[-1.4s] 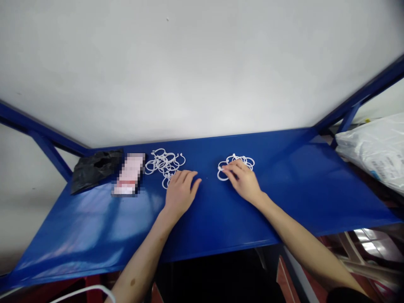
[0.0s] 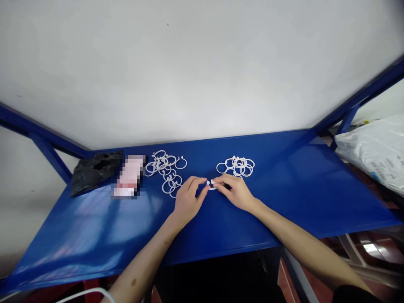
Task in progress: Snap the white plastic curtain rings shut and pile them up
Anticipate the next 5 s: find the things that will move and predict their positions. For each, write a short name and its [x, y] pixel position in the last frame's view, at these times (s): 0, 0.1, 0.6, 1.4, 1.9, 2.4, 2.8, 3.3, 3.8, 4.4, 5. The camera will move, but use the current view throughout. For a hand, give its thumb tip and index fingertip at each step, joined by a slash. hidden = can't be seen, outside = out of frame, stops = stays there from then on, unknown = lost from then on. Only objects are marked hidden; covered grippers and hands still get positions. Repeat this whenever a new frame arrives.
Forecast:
white plastic curtain ring: [211, 185] [211, 185] [210, 193] [239, 165] hidden hidden hidden hidden hidden hidden hidden
white plastic curtain ring: [181, 162] [181, 162] [181, 162] [186, 172] [208, 184] [210, 187] [209, 189] [211, 191] [245, 166] hidden hidden
white plastic curtain ring: [175, 191] [175, 191] [175, 191] [175, 191] [175, 191] [175, 191] [175, 191] [175, 191] [179, 188] [184, 185] [207, 195]
left hand: [207, 186]/[207, 181] [207, 186]/[208, 184] [207, 190]/[209, 196] [190, 178]/[193, 177] [210, 194]/[217, 195] [204, 185]/[204, 180] [207, 188]/[208, 191] [209, 189]/[208, 194] [174, 184]/[179, 173] [179, 180]/[183, 174] [202, 189]/[209, 185]
right hand: [215, 184]/[211, 183] [215, 187]/[210, 185] [214, 193]/[210, 197] [237, 164]/[235, 158] [215, 186]/[211, 180] [217, 184]/[214, 181] [215, 190]/[210, 187] [215, 192]/[212, 192] [243, 166]/[242, 165] [238, 168]/[236, 168] [211, 193]/[208, 192]

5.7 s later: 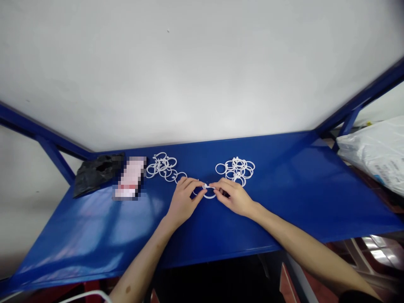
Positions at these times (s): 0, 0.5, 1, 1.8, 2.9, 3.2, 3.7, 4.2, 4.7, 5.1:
white plastic curtain ring: [209, 192] [208, 196] [207, 197] [232, 172] hidden hidden hidden hidden hidden hidden
white plastic curtain ring: [198, 189] [198, 189] [198, 189] [202, 188] [210, 193] [234, 169] hidden hidden hidden hidden
white plastic curtain ring: [181, 178] [181, 178] [181, 178] [181, 178] [181, 178] [186, 178] [195, 178] [203, 191] [207, 188] [209, 196]
left hand: [205, 189]/[205, 186] [206, 193]/[205, 195] [206, 194]/[206, 197] [198, 185]/[198, 181] [207, 191]/[211, 189] [194, 182]/[195, 173] [194, 185]/[195, 186] [202, 184]/[206, 187] [206, 191]/[207, 175] [205, 190]/[208, 188]
right hand: [216, 191]/[209, 187] [214, 200]/[207, 197] [213, 203]/[206, 201] [228, 175]/[224, 169] [215, 193]/[210, 195] [232, 164]/[229, 163] [230, 172]/[226, 168] [217, 194]/[208, 182] [216, 193]/[210, 189] [215, 193]/[210, 185]

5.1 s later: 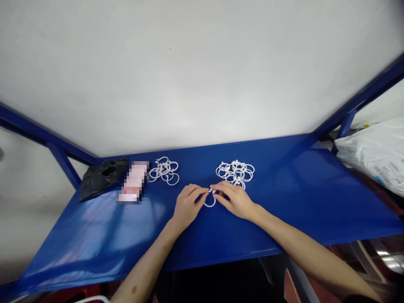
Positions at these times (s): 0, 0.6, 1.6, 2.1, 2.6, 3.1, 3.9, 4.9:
white plastic curtain ring: [210, 199] [211, 198] [237, 172] hidden hidden hidden hidden hidden
white plastic curtain ring: [173, 178] [173, 178] [180, 180] [184, 181] [211, 188] [209, 193] [228, 178] hidden
left hand: [206, 193]/[208, 192] [208, 193]/[209, 191] [184, 181]/[181, 173] [189, 185]/[190, 186] [210, 200]/[216, 199] [205, 189]/[208, 188] [186, 179]/[184, 169] [181, 180]/[181, 177]
right hand: [215, 196]/[211, 188] [215, 196]/[212, 196] [235, 171]/[232, 170] [233, 173]/[230, 171] [217, 190]/[214, 184] [216, 194]/[209, 191] [229, 176]/[224, 173] [230, 168]/[228, 169]

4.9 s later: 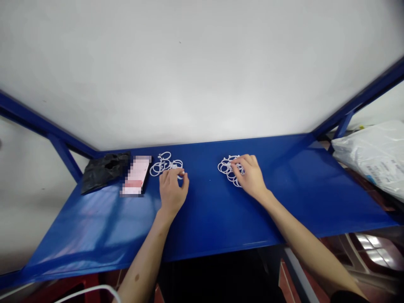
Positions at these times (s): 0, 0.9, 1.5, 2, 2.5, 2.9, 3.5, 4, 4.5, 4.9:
white plastic curtain ring: [179, 173] [211, 183] [212, 192] [219, 184] [253, 160] [250, 163] hidden hidden hidden hidden
white plastic curtain ring: hidden hidden hidden hidden hidden [183, 169] [209, 182] [213, 182] [212, 189] [212, 190]
left hand: [185, 174]/[184, 171] [212, 189]/[210, 187] [207, 190]/[209, 193] [197, 178]/[196, 173] [180, 172]/[180, 171] [188, 175]/[188, 174] [211, 190]/[213, 189] [211, 189]/[212, 184] [208, 187]/[209, 190] [210, 188]/[211, 193]
right hand: [233, 164]/[231, 164] [215, 185]/[214, 180] [216, 192]/[210, 192] [222, 183]/[217, 181] [256, 157]/[254, 158] [252, 159]/[250, 160] [215, 187]/[212, 182] [219, 183]/[217, 178] [215, 189]/[214, 190] [216, 192]/[212, 194]

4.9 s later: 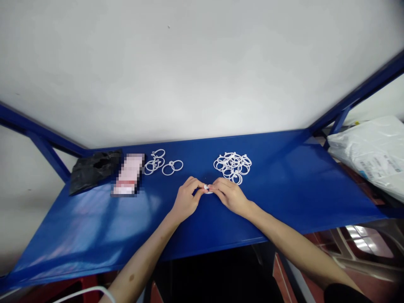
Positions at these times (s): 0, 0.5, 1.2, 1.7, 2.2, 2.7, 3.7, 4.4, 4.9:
white plastic curtain ring: [207, 189] [239, 155] hidden hidden hidden hidden hidden hidden hidden
white plastic curtain ring: [177, 166] [178, 166] [188, 168] [207, 180] [206, 185] [206, 190] [248, 157] hidden hidden
white plastic curtain ring: [168, 170] [168, 170] [168, 170] [168, 170] [168, 170] [168, 170] [176, 170] [205, 181] [207, 185]
left hand: [205, 187]/[206, 192] [183, 173]/[180, 165] [189, 174]/[190, 172] [203, 188]/[209, 188] [201, 181]/[203, 183] [201, 186]/[205, 190] [178, 174]/[179, 169] [210, 190]/[208, 191] [203, 184]/[205, 183]
right hand: [212, 190]/[207, 192] [241, 151]/[239, 151] [246, 147]/[244, 149] [211, 181]/[209, 176] [211, 186]/[206, 181] [210, 191]/[206, 193] [251, 152]/[249, 152] [208, 186]/[206, 185] [211, 185]/[208, 182]

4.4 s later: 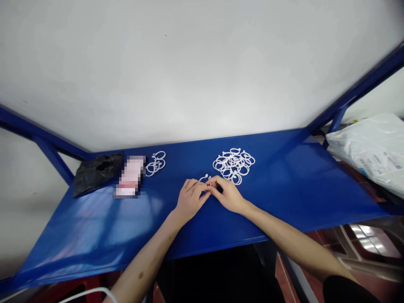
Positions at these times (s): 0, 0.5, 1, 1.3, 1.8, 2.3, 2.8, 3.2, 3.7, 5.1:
white plastic curtain ring: [205, 181] [207, 185] [206, 191] [206, 188] [249, 160] hidden hidden hidden hidden hidden
white plastic curtain ring: hidden hidden hidden hidden hidden [160, 170] [200, 186] [204, 185] [207, 185] [209, 189]
left hand: [210, 191]/[208, 191] [203, 184]/[205, 184] [202, 188]/[205, 192] [206, 189]/[207, 189] [158, 173]/[160, 169] [165, 172]/[162, 161] [197, 182]/[202, 180] [200, 182]/[203, 181] [203, 185]/[204, 184] [206, 187]/[207, 191]
right hand: [208, 186]/[206, 185] [211, 185]/[208, 182] [212, 190]/[208, 193] [210, 189]/[205, 189] [251, 155]/[250, 155] [247, 158]/[247, 157] [216, 183]/[213, 178] [208, 197]/[210, 185] [214, 186]/[211, 180] [214, 186]/[208, 185]

